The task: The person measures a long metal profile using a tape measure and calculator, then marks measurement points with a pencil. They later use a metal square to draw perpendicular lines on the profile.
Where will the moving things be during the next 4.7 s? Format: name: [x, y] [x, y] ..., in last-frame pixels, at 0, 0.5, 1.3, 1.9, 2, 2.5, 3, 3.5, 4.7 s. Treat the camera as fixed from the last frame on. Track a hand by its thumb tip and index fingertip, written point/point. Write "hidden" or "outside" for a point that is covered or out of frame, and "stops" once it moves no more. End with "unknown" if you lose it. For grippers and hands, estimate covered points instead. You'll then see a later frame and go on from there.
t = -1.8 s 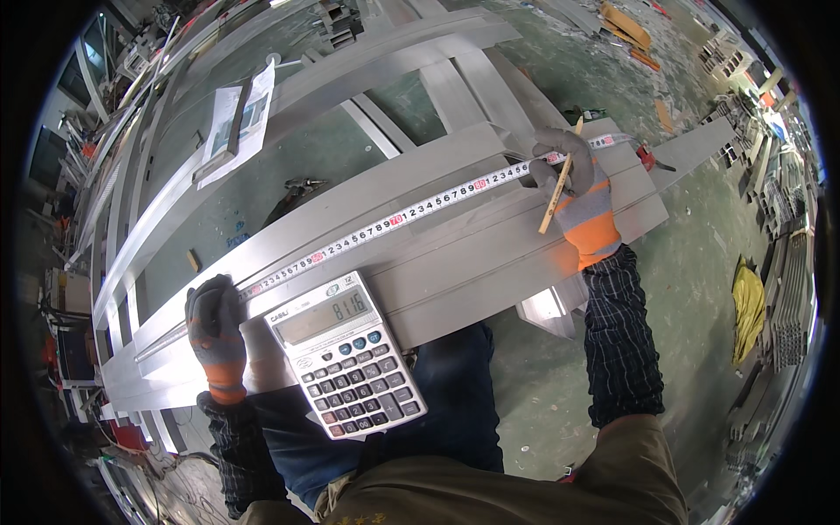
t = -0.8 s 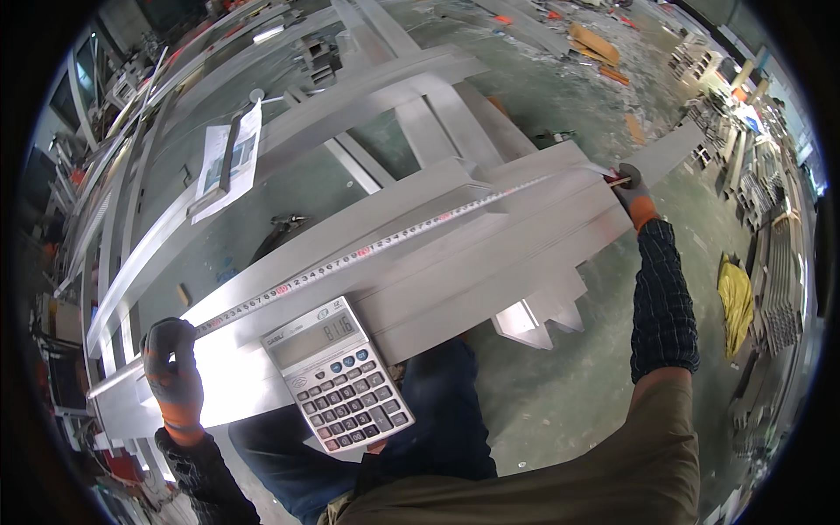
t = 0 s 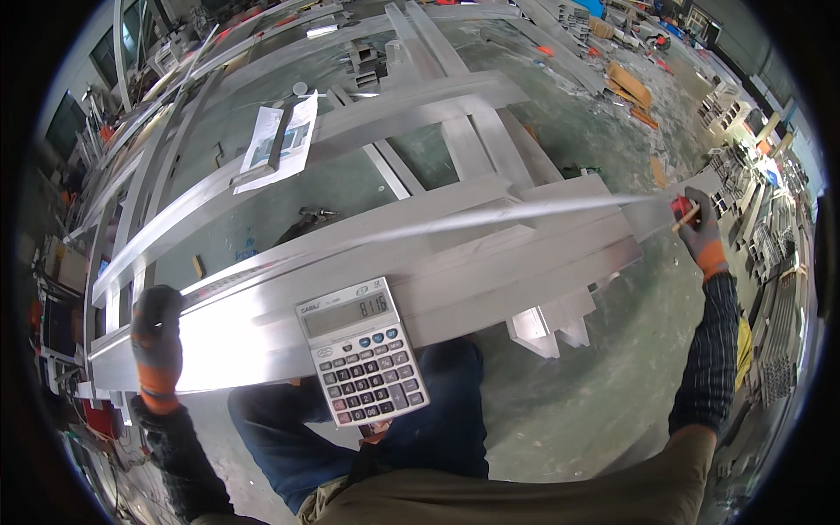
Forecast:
red tape measure: [684, 210] [578, 439] [511, 484] [472, 510] [476, 508] [479, 477] [443, 466] [415, 463] [299, 465]
wooden pencil: [686, 218] [608, 393] [554, 441] [563, 441] [570, 434] [528, 455] [488, 458] [433, 490] [339, 477]
left hand: [169, 306]/[172, 305] [110, 432]/[101, 428] [112, 433]/[104, 442] [124, 440]/[115, 449] [128, 441]/[119, 451] [271, 476]/[257, 450] [291, 467]/[290, 454] [345, 500]/[329, 449] [304, 483]/[297, 442]
right hand: [681, 223]/[685, 194] [610, 394]/[603, 386] [543, 437]/[556, 429] [547, 435]/[560, 426] [558, 424]/[566, 418] [511, 437]/[520, 429] [467, 437]/[480, 433] [396, 467]/[411, 451] [322, 468]/[315, 458]

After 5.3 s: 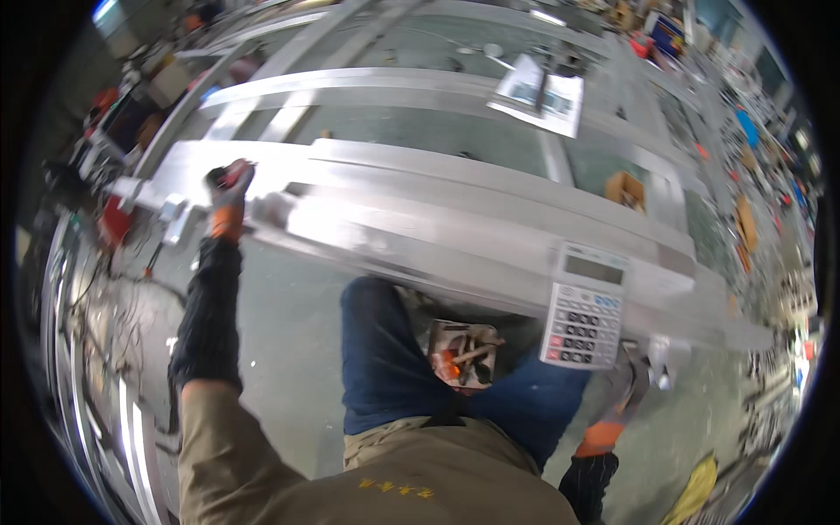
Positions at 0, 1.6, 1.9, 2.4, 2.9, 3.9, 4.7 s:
red tape measure: [235, 173] hidden hidden [291, 148] [291, 148] [291, 148] hidden
wooden pencil: hidden [585, 149] [530, 124] [548, 137] [566, 147] [622, 163] hidden
silver calculator: [585, 307] [424, 39] [455, 33] [510, 72] [457, 84] [461, 73] [461, 73]
printed paper sheet: [539, 97] [539, 97] [539, 97] [539, 97] [539, 97] [560, 116] [587, 170]
steel try square: [539, 100] [539, 100] [539, 100] [536, 121] [558, 111] [633, 134] [748, 211]
left hand: [245, 172]/[222, 171] [374, 49]/[384, 44] [418, 15]/[436, 29] [468, 50]/[479, 56] [417, 64]/[409, 72] [501, 102]/[522, 95] [543, 135]/[563, 137]
right hand: [619, 372]/[634, 358] [571, 140]/[571, 126] [536, 127]/[532, 109] [543, 134]/[533, 115] [566, 148]/[552, 130] [631, 164]/[629, 145] [734, 218]/[738, 219]

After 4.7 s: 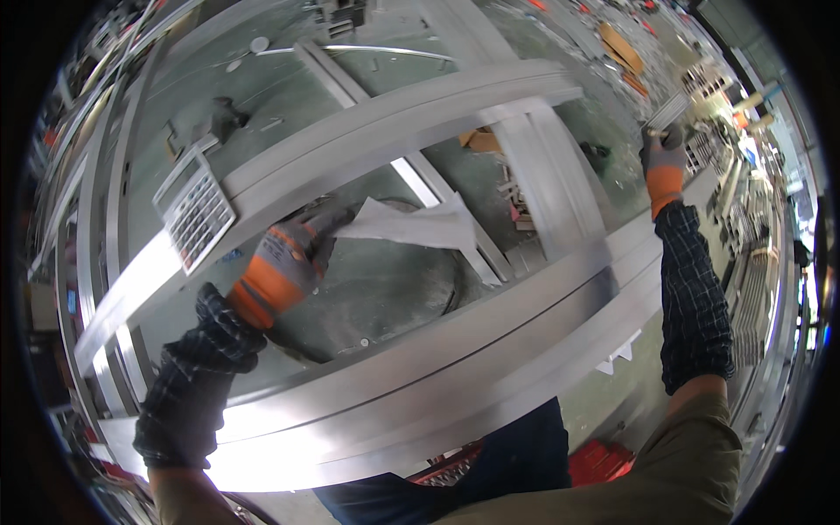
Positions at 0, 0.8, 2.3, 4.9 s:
printed paper sheet: [413, 226] [423, 174] hidden [500, 192]
steel try square: [667, 115] [667, 200] [669, 201] [693, 279]
left hand: [326, 234]/[352, 213] [418, 201]/[416, 196] [388, 239]/[384, 230] [394, 442]/[410, 398]
right hand: [648, 128]/[653, 125] [671, 214]/[676, 213] [680, 216]/[678, 213] [684, 361]/[692, 345]

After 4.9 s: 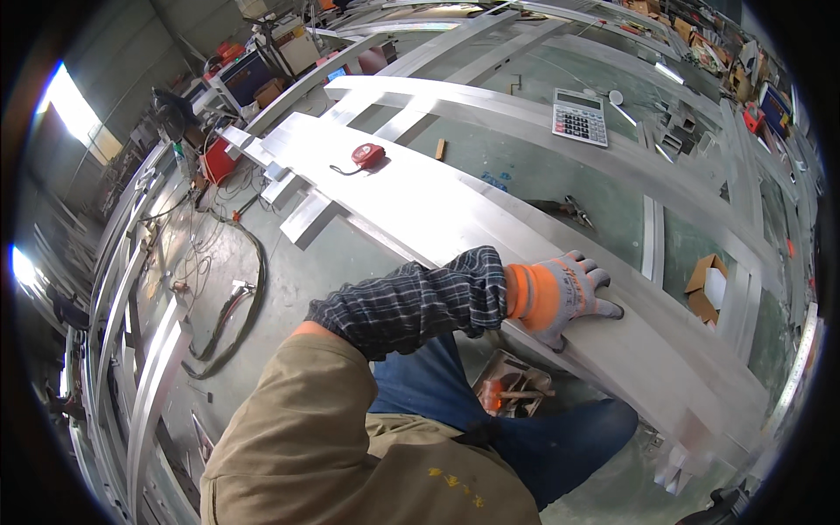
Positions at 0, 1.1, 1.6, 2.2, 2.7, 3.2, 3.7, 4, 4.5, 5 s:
wooden pencil: hidden hidden hidden outside [706, 483] [695, 465] [691, 466] [688, 466] [692, 465] outside
steel try square: [785, 400] [747, 446] hidden hidden [715, 460] [703, 443] [695, 443] [693, 442] [697, 439] outside
left hand: [554, 338]/[616, 310] [541, 328]/[597, 285] outside/[674, 502] outside/[656, 518] [606, 381]/[665, 321] [597, 379]/[655, 321] [597, 383]/[656, 331] [601, 387]/[655, 334] [600, 384]/[653, 331] [629, 507]/[678, 484]
right hand: [732, 491]/[739, 489] [721, 515]/[718, 508] unknown

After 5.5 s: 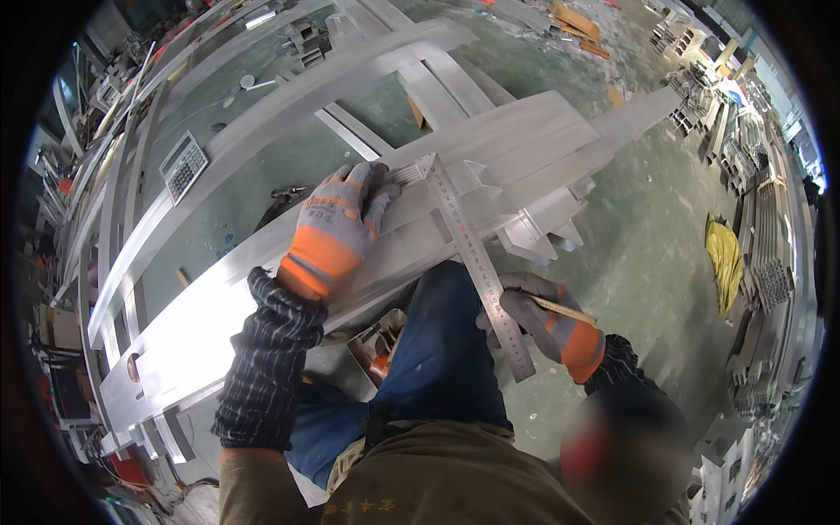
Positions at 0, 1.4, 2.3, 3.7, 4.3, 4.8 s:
wooden pencil: [558, 308] [557, 223] [501, 186] [521, 314] [523, 314] [534, 254]
steel try square: [462, 234] [465, 225] [468, 225] [431, 236] [435, 240] [438, 241]
left hand: [384, 196]/[376, 174] [387, 194]/[393, 169] [392, 195]/[397, 169] [349, 197]/[354, 176] [363, 210]/[365, 182] [360, 209]/[363, 186]
right hand: [507, 296]/[490, 293] [533, 204]/[518, 185] [476, 186]/[466, 173] [496, 307]/[485, 274] [502, 302]/[487, 278] [512, 238]/[503, 217]

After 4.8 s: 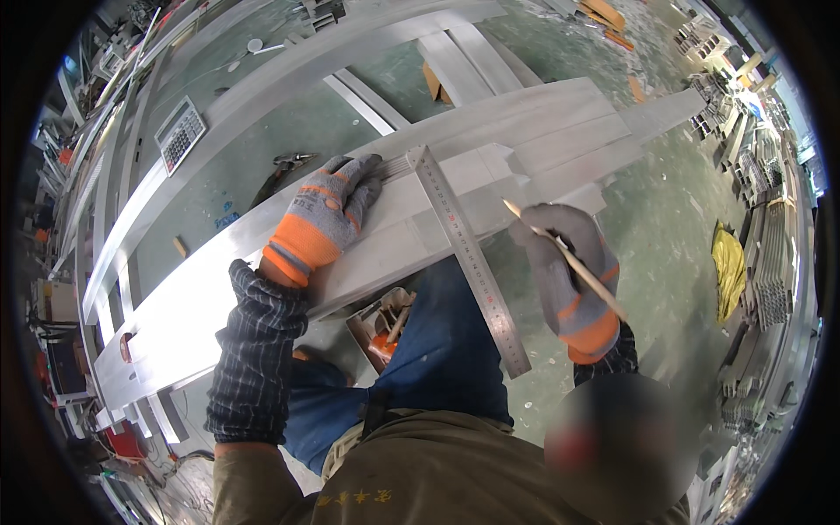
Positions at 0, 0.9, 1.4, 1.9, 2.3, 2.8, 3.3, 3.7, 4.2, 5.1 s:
wooden pencil: [566, 260] [505, 203] [562, 302] [501, 349] [506, 345] [536, 299] [452, 207] [448, 203] [481, 252] [457, 363]
steel try square: [454, 228] [456, 228] [461, 226] [412, 248] [418, 250] [419, 245] [422, 246] [421, 245] [425, 245] [370, 267]
left hand: [370, 189]/[374, 162] [367, 188]/[380, 157] [375, 183]/[379, 155] [329, 194]/[335, 169] [341, 200]/[342, 177] [333, 204]/[338, 180] [339, 204]/[342, 180] [344, 201]/[341, 179] [342, 201]/[344, 180] [300, 215]/[300, 190]
right hand: [543, 240]/[535, 215] [479, 203]/[471, 193] [535, 292]/[526, 262] [466, 329]/[451, 308] [476, 329]/[464, 306] [526, 290]/[508, 251] [426, 207]/[414, 188] [423, 205]/[412, 187] [457, 253]/[440, 243] [421, 361]/[412, 337]

